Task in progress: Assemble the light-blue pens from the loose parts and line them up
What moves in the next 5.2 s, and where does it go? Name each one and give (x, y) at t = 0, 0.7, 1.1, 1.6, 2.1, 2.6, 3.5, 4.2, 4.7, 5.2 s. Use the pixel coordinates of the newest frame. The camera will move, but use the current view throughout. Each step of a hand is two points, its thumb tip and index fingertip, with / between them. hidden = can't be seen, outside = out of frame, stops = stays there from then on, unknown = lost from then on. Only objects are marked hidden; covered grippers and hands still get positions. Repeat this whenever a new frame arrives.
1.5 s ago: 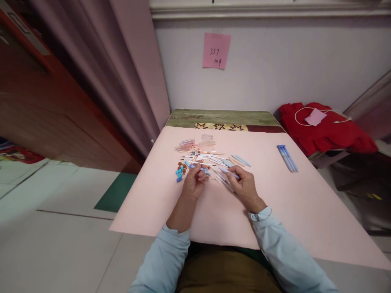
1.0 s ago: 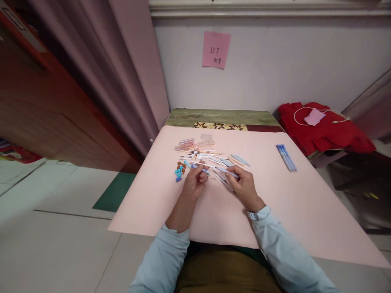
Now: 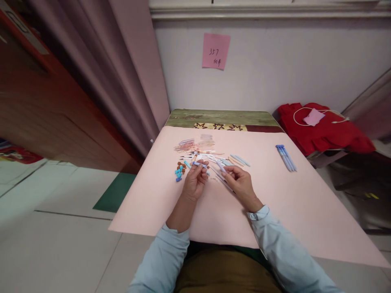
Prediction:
light-blue pen barrel: (225, 171) (222, 174) (222, 173) (222, 175) (222, 175) (222, 175) (220, 173) (220, 174) (220, 174) (216, 175)
left hand: (203, 165)/(201, 162) (202, 164)/(201, 163) (208, 166)/(205, 164) (208, 166)/(206, 164) (209, 166)/(207, 164) (210, 167)/(209, 165) (209, 165)/(206, 163) (209, 165)/(207, 164) (210, 165)/(208, 164) (212, 168)/(213, 169)
right hand: (223, 173)/(223, 170) (224, 176)/(221, 174) (223, 175)/(222, 172) (223, 176)/(223, 174) (222, 176)/(223, 175) (222, 175)/(223, 176) (220, 176)/(223, 174) (220, 175)/(223, 176) (218, 175)/(222, 175) (219, 176)/(220, 178)

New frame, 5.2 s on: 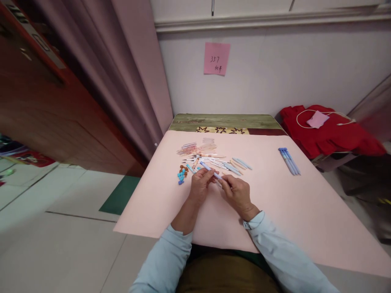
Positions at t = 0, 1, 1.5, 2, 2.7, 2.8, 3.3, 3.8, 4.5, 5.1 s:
light-blue pen barrel: (218, 177) (221, 170) (223, 169) (225, 165) (220, 168) stops
light-blue pen upper section: (206, 167) (214, 162) (216, 162) (214, 161) (210, 163) (210, 164) (210, 163) (212, 165) (212, 166) (211, 162)
small blue pen topper: (180, 183) (178, 183) (178, 183) (204, 157) (202, 161) (202, 161) (203, 160) (206, 163) (206, 164) (206, 158)
left hand: (214, 171)/(215, 172) (184, 178)/(181, 176) (181, 183)/(180, 183) (205, 159)/(202, 155) (202, 160)/(201, 156) (202, 161)/(201, 157) (203, 161)/(202, 157) (206, 163)/(205, 159) (205, 162)/(203, 159) (204, 160)/(202, 158)
right hand: (221, 179)/(222, 181) (224, 177)/(226, 177) (227, 174)/(227, 175) (234, 170)/(232, 167) (230, 172)/(229, 170) (230, 172)/(228, 170) (230, 172)/(228, 171) (230, 172)/(228, 172) (228, 175)/(228, 171) (226, 173)/(224, 173)

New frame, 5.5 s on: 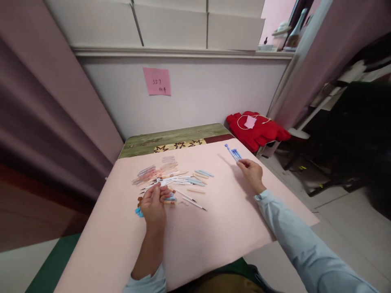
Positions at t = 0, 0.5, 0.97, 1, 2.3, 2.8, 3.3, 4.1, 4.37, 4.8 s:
light-blue pen barrel: (235, 157) (236, 159) (236, 159) (235, 158) (238, 165) stops
small blue pen topper: (227, 146) (230, 152) stops
left hand: (159, 186)/(160, 185) (161, 187)/(161, 186) (163, 188)/(163, 186) (163, 188)/(163, 186) (122, 210)/(122, 209) (164, 214)/(159, 218) (165, 211)/(159, 218) (151, 216)/(152, 219) (151, 208)/(151, 210) (148, 196)/(146, 193)
right hand: (239, 163)/(239, 163) (240, 163)/(241, 163) (237, 163)/(240, 163) (237, 163)/(240, 163) (201, 187)/(202, 187) (200, 186)/(200, 188) (203, 186)/(203, 188) (202, 188)/(203, 189) (204, 183)/(203, 185) (186, 175)/(185, 175)

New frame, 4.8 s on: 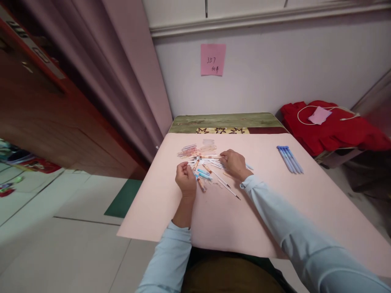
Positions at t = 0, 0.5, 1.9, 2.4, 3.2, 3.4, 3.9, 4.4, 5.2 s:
peach pen: (215, 156) (216, 160) (222, 172) (222, 172) (220, 171) (220, 171) (220, 172) (220, 171) (245, 155)
small brown pen topper: hidden hidden hidden (179, 165) (207, 165) (208, 166) (208, 167) (208, 167) (236, 142)
left hand: (188, 166)/(187, 163) (199, 167)/(196, 163) (179, 169)/(179, 168) (180, 164)/(179, 164) (204, 165)/(201, 163) (206, 166)/(202, 164) (208, 167)/(204, 165) (207, 167)/(203, 165) (199, 162)/(200, 163)
right hand: (223, 158)/(221, 157) (228, 161)/(226, 161) (228, 178)/(228, 177) (228, 178)/(228, 177) (228, 178)/(228, 176) (228, 178)/(227, 176) (228, 177)/(227, 176) (228, 177)/(228, 176) (253, 163)/(253, 164)

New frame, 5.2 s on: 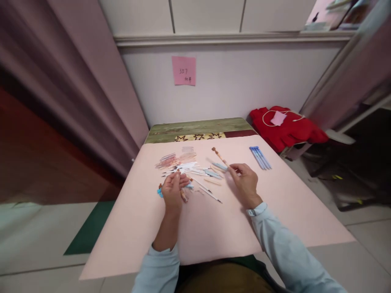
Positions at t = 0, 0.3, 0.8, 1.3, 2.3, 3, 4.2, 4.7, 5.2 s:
peach pen: (223, 160) (254, 155) (252, 156) (255, 159) stops
small brown pen topper: (214, 149) (248, 144) (248, 148) stops
left hand: (179, 174)/(180, 174) (180, 174)/(180, 173) (180, 174)/(180, 175) (175, 176)/(176, 177) (158, 201)/(151, 196) (157, 202)/(151, 198) (148, 206)/(146, 203) (158, 192)/(159, 192) (155, 199)/(155, 199)
right hand: (231, 167)/(231, 168) (258, 162)/(259, 162) (258, 161)/(258, 161) (258, 160)/(262, 162) (271, 169)/(275, 165) (269, 167)/(275, 165) (280, 166)/(283, 166) (232, 174)/(233, 173) (231, 171)/(232, 175)

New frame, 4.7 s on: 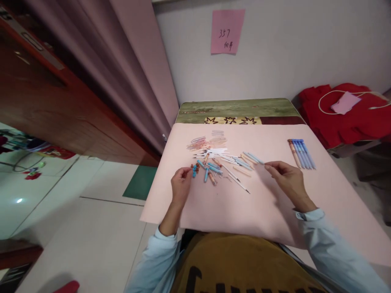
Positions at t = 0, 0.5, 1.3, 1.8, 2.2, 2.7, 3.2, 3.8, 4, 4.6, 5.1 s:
translucent pen tip section: hidden hidden (201, 152) (204, 157) (194, 170) (196, 172) (195, 172) (205, 171) (212, 172) (218, 187) (201, 179)
left hand: (191, 171)/(191, 171) (188, 176)/(187, 175) (207, 158)/(204, 156) (209, 158)/(208, 156) (193, 171)/(193, 167) (195, 172)/(195, 168) (194, 172)/(193, 169) (203, 171)/(202, 170) (210, 172)/(209, 171) (218, 186)/(216, 185) (198, 178)/(198, 178)
right hand: (266, 166)/(265, 165) (263, 163)/(264, 166) (259, 168)/(258, 170) (249, 176)/(247, 177) (225, 177)/(224, 177) (218, 174)/(218, 176) (219, 174)/(219, 174) (224, 173)/(224, 175) (225, 177)/(224, 178) (221, 188)/(223, 189) (224, 184)/(220, 180)

